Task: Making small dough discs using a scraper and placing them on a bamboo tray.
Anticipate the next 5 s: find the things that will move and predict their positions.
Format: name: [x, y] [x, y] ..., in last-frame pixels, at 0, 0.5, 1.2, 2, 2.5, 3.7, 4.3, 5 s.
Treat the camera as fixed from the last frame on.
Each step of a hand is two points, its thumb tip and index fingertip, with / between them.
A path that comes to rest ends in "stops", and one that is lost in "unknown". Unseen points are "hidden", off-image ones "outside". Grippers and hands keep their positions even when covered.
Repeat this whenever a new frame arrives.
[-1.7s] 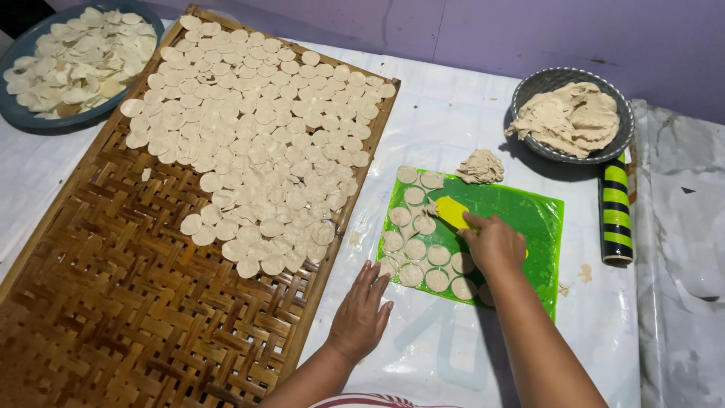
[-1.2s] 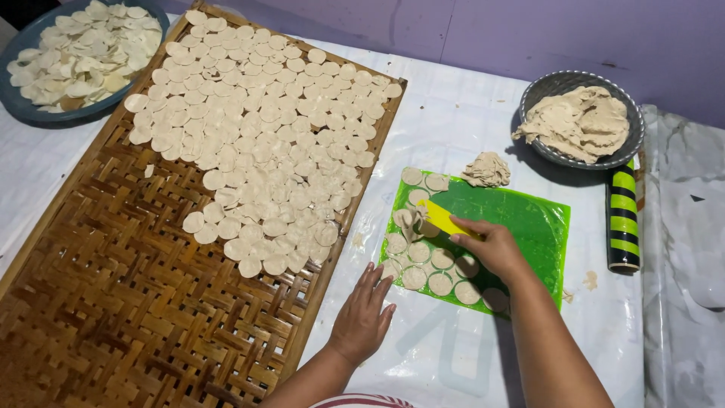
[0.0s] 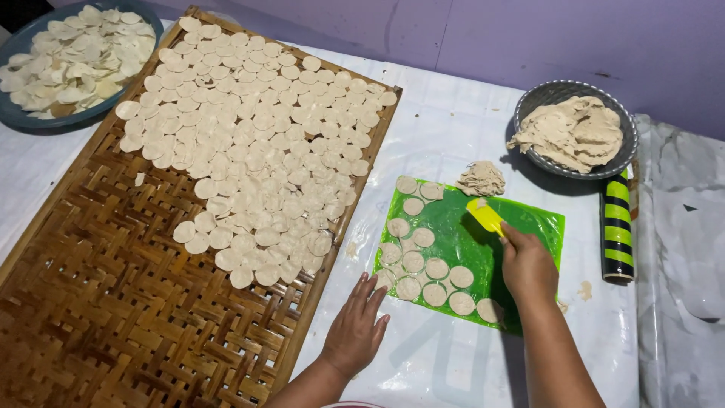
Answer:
yellow plastic scraper: [491, 220] [479, 194] [458, 258] [455, 250] [435, 248] [424, 269] [472, 247] [481, 205]
right hand: [506, 240]/[504, 224] [486, 207]/[487, 220] [468, 272]/[470, 258] [469, 271]/[472, 244] [453, 266]/[451, 243] [440, 276]/[437, 254] [493, 278]/[480, 250] [499, 225]/[493, 211]

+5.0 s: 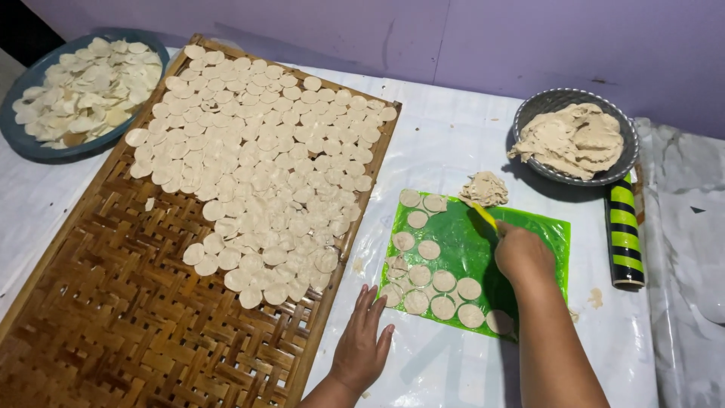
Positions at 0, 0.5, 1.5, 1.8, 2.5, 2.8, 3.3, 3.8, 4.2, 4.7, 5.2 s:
yellow plastic scraper: [486, 216] [485, 248] [450, 258] [429, 270] [427, 287] [449, 284] [464, 259] [440, 237] [423, 239] [391, 281] [419, 293]
small dough disc: [428, 249] [428, 249] [425, 250] [399, 267] [336, 250] [336, 249] hidden hidden hidden hidden hidden
small dough disc: [417, 219] [417, 219] [417, 219] [417, 219] [417, 219] [417, 219] [417, 219] [417, 219] [402, 228] [362, 268] [255, 285]
left hand: [391, 327]/[382, 297] [390, 327]/[382, 297] [362, 285]/[371, 274] [375, 271]/[398, 277] [334, 253]/[334, 245] [332, 248]/[333, 238] [322, 250]/[327, 220] [355, 275]/[348, 246] [351, 257]/[358, 250] [351, 267]/[355, 266] [250, 289]/[252, 284]
right hand: [505, 235]/[498, 221] [508, 272]/[501, 254] [467, 281]/[460, 262] [453, 291]/[441, 268] [449, 316]/[435, 289] [472, 316]/[460, 286] [480, 283]/[473, 262] [461, 251]/[449, 240] [447, 266]/[433, 240] [412, 304]/[397, 280] [442, 316]/[428, 294]

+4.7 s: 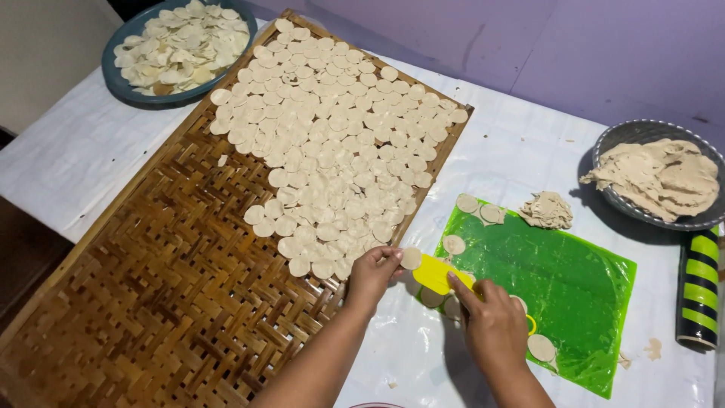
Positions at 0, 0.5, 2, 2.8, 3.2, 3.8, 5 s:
yellow plastic scraper: [442, 278] [464, 296] [592, 389] [591, 373] [590, 380] [586, 229] [556, 329]
small dough disc: [411, 258] [304, 252] hidden hidden hidden hidden hidden
left hand: [400, 255]/[403, 255] [302, 255]/[304, 251] [426, 329]/[431, 304] [425, 326]/[427, 302] [426, 325]/[428, 301] [427, 325]/[430, 302] [419, 317]/[419, 295]
right hand: [458, 305]/[448, 278] [483, 324]/[474, 299] outside/[608, 400] [605, 407]/[607, 390] outside/[606, 394] [596, 254]/[598, 239] [569, 353]/[571, 338]

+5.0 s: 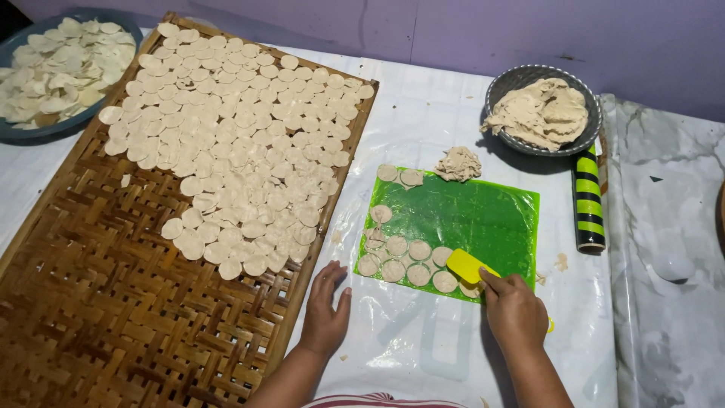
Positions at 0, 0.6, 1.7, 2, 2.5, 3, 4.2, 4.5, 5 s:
yellow plastic scraper: [471, 270] [465, 270] [399, 289] [419, 286] [433, 287] [472, 273] [471, 304] [467, 294] [406, 304]
small dough disc: [442, 256] [441, 257] [318, 269] [208, 262] [168, 247] stops
small dough disc: [445, 281] [445, 281] [445, 281] [445, 281] [445, 281] [445, 281] [445, 281] [444, 278] [382, 293]
left hand: [349, 292]/[347, 272] [359, 279]/[360, 265] [316, 273]/[316, 269] [208, 260]/[212, 258] [154, 247]/[161, 244] [160, 249]/[125, 238] [343, 302]/[347, 280] [341, 298]/[345, 277] [369, 285]/[382, 287]
right hand: [485, 287]/[484, 274] [480, 289]/[479, 274] [419, 308]/[410, 289] [443, 303]/[433, 286] [456, 302]/[450, 288] [489, 298]/[490, 278] [484, 330]/[482, 308] [482, 320]/[479, 300] [431, 326]/[418, 303]

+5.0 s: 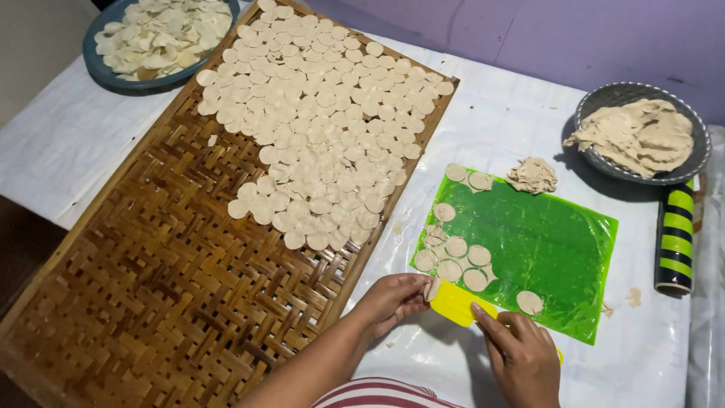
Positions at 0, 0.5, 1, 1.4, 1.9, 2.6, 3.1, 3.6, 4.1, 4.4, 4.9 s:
yellow plastic scraper: [461, 305] [463, 303] [472, 301] [479, 303] [476, 305] [569, 325] [559, 329] [519, 313] [461, 300] [467, 299] [477, 300]
small dough disc: [432, 289] [349, 241] [248, 195] [231, 195] [235, 195] [230, 192] stops
small dough disc: [529, 301] [529, 301] [529, 301] [529, 301] [529, 301] [529, 301] [529, 301] [495, 292] [428, 284] [385, 250] [244, 183]
left hand: [421, 279]/[432, 283] [348, 246]/[343, 222] [224, 193]/[223, 168] [212, 209]/[206, 171] [223, 218]/[203, 169] [384, 272]/[384, 237] [414, 300]/[418, 269] [412, 286]/[417, 264] [421, 277]/[426, 275] [384, 253]/[385, 248] [233, 187]/[242, 176]
right hand: [485, 332]/[476, 306] [483, 327]/[478, 305] [498, 325]/[488, 307] [501, 320]/[496, 307] [500, 323]/[494, 309] [582, 353]/[587, 337] [567, 357]/[570, 340] [541, 345]/[539, 320] [480, 329]/[473, 302] [486, 327]/[481, 302] [498, 315]/[494, 303]

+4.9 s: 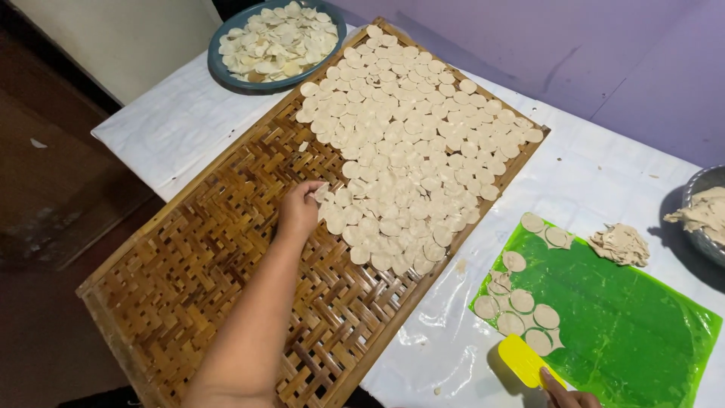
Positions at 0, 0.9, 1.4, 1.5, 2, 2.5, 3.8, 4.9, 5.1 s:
yellow plastic scraper: [527, 364] [539, 370] [599, 391] [594, 382] [562, 335] [573, 286] [637, 281] [634, 250] [631, 259]
small dough disc: [321, 193] [332, 188] [338, 187] stops
dough scrap: hidden hidden [558, 335] [558, 335] [548, 311] [557, 269] hidden hidden hidden
left hand: [311, 196]/[320, 186] [320, 205]/[315, 165] [452, 321]/[464, 296] [460, 335]/[471, 310] [459, 333]/[468, 308] [460, 334]/[468, 311] [458, 340]/[463, 314] stops
right hand: [548, 387]/[547, 373] [564, 402]/[564, 383] outside/[615, 405] outside/[608, 398] [576, 366]/[581, 349] [589, 307]/[590, 294] [638, 296]/[634, 306] [627, 281]/[633, 278] [635, 289]/[642, 271]

